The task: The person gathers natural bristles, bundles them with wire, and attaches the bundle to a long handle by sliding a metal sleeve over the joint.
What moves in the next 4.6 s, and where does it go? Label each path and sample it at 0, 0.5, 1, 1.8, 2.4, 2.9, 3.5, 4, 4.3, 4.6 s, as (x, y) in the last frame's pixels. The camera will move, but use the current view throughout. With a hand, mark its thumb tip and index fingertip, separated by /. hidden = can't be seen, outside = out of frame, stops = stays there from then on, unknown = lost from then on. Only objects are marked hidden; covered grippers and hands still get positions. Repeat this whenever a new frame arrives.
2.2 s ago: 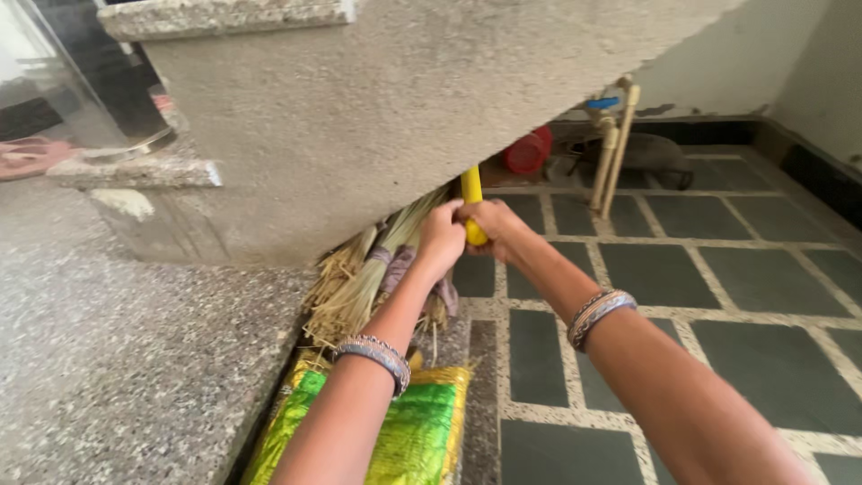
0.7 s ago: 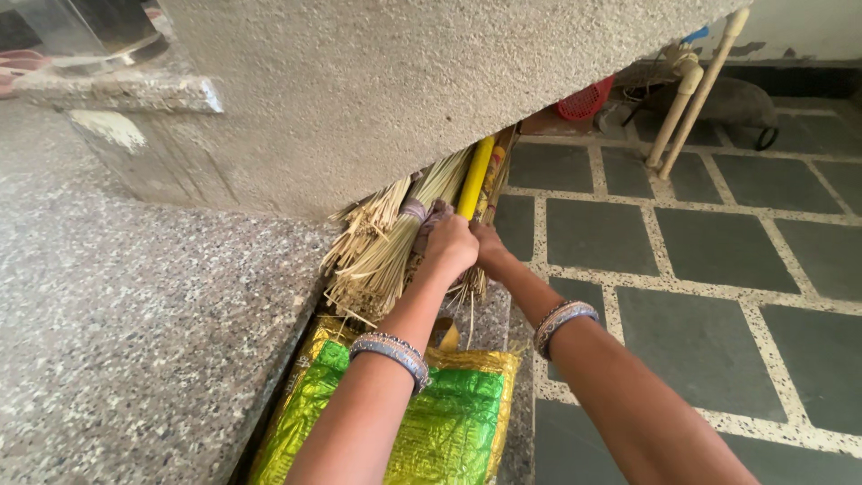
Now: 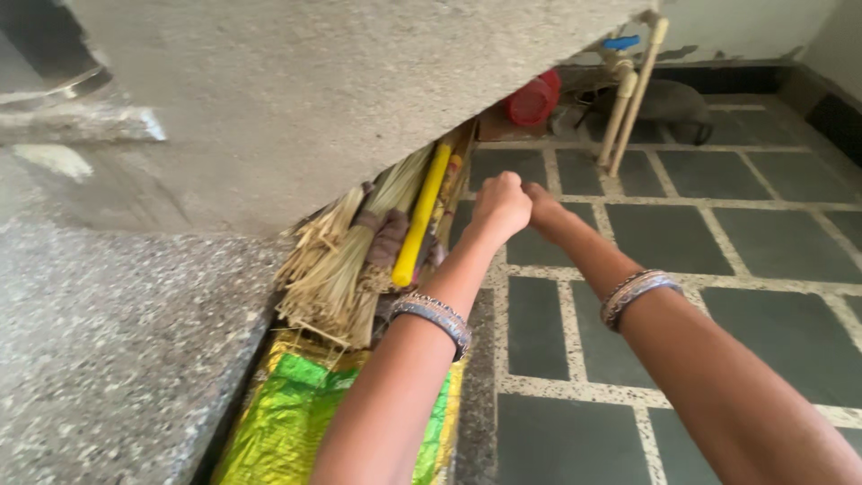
left hand: (516, 193)/(517, 192) (768, 171)/(767, 168) outside unknown
right hand: (512, 208)/(512, 205) (743, 184)/(738, 185) outside outside unknown

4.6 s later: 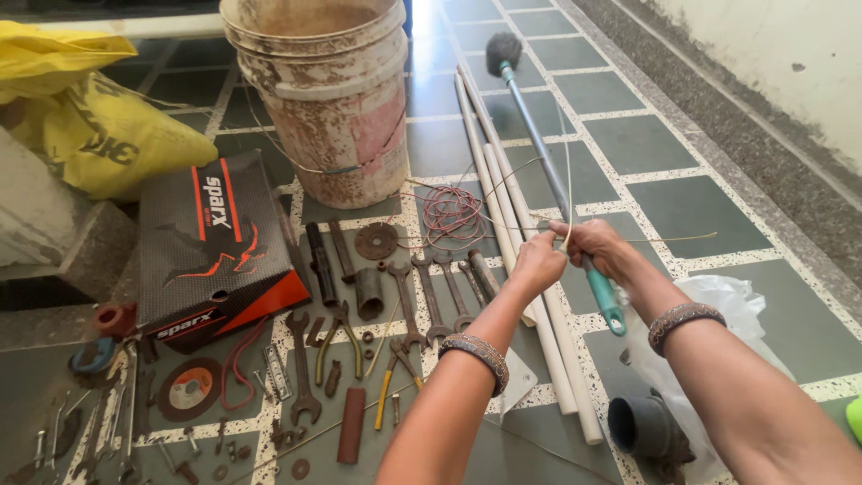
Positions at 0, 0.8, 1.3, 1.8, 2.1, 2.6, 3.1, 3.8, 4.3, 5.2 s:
long grey brush with teal grip: (545, 162) outside outside outside outside outside outside hidden hidden outside
left hand: (554, 252)/(555, 239) (518, 169)/(523, 181) (493, 139)/(500, 180) (485, 186)/(480, 208) (426, 133)/(437, 143) (428, 111)/(417, 90) (435, 56)/(424, 31) outside outside (436, 170)/(406, 178)
right hand: (552, 221)/(568, 234) (532, 107)/(532, 146) (541, 65)/(504, 111) (504, 17)/(486, 50) (482, 18)/(465, 60) (440, 90)/(418, 117) (425, 79)/(414, 122) (521, 63)/(538, 116) (488, 151)/(498, 177) (439, 284)/(455, 271)

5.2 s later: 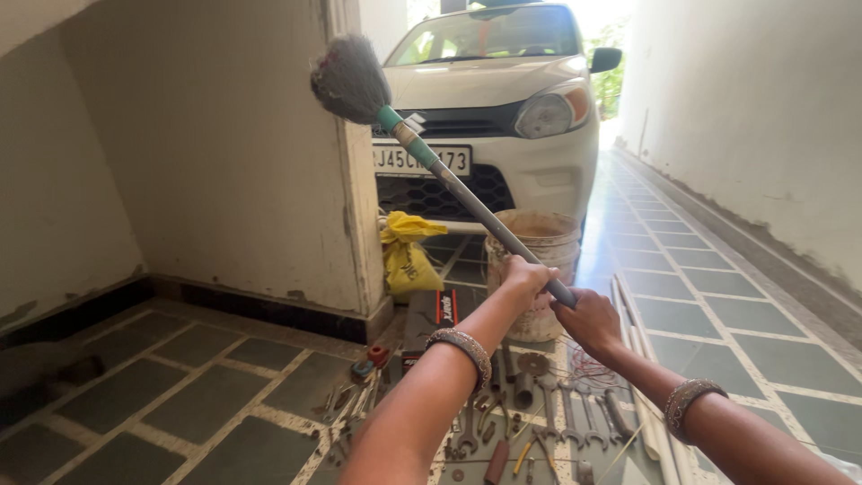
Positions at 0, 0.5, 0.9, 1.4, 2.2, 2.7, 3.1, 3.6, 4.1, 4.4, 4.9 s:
long grey brush with teal grip: (501, 232) (397, 268) (318, 310) (258, 327) (263, 361) (296, 366) (258, 352) (226, 340) (230, 328) (210, 329) (210, 319)
left hand: (557, 270)/(546, 272) (458, 281)/(442, 285) (375, 308)/(363, 314) (300, 337)/(294, 341) (295, 367)/(289, 373) (282, 358)/(273, 362) (284, 352)/(285, 358) (250, 341)/(248, 348) (265, 333)/(268, 336) (262, 338)/(266, 340) (257, 337)/(263, 333)
right hand: (551, 300)/(557, 306) (457, 309)/(462, 303) (366, 341)/(381, 332) (303, 359)/(317, 362) (293, 388)/(298, 382) (329, 395)/(337, 395) (292, 375)/(305, 377) (249, 369)/(255, 372) (284, 341)/(287, 342) (266, 336)/(268, 334) (265, 329)/(270, 328)

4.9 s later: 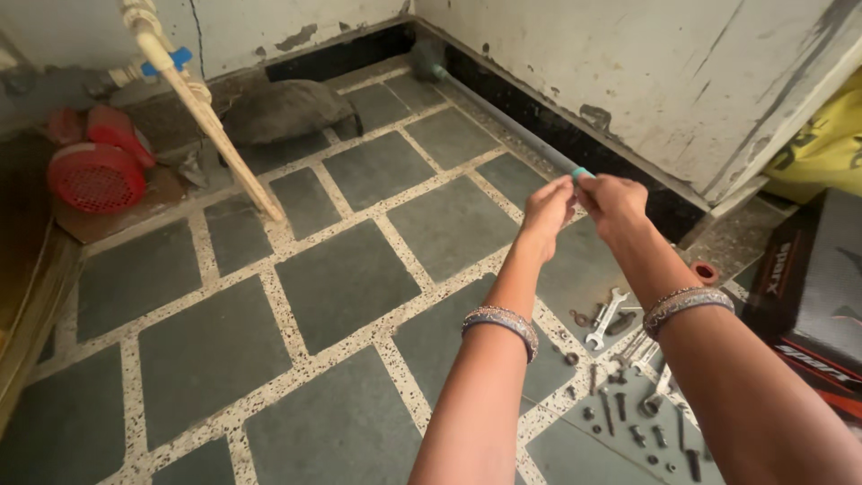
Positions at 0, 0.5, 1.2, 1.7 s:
long grey brush with teal grip: (512, 127) (502, 134) (493, 136) (495, 139)
left hand: (569, 185)/(576, 179) (558, 209)/(559, 208) (531, 219)/(533, 231) (542, 230)/(527, 231)
right hand: (584, 176)/(591, 175) (593, 212)/(597, 214) (587, 221)/(590, 220) (568, 218)/(577, 213)

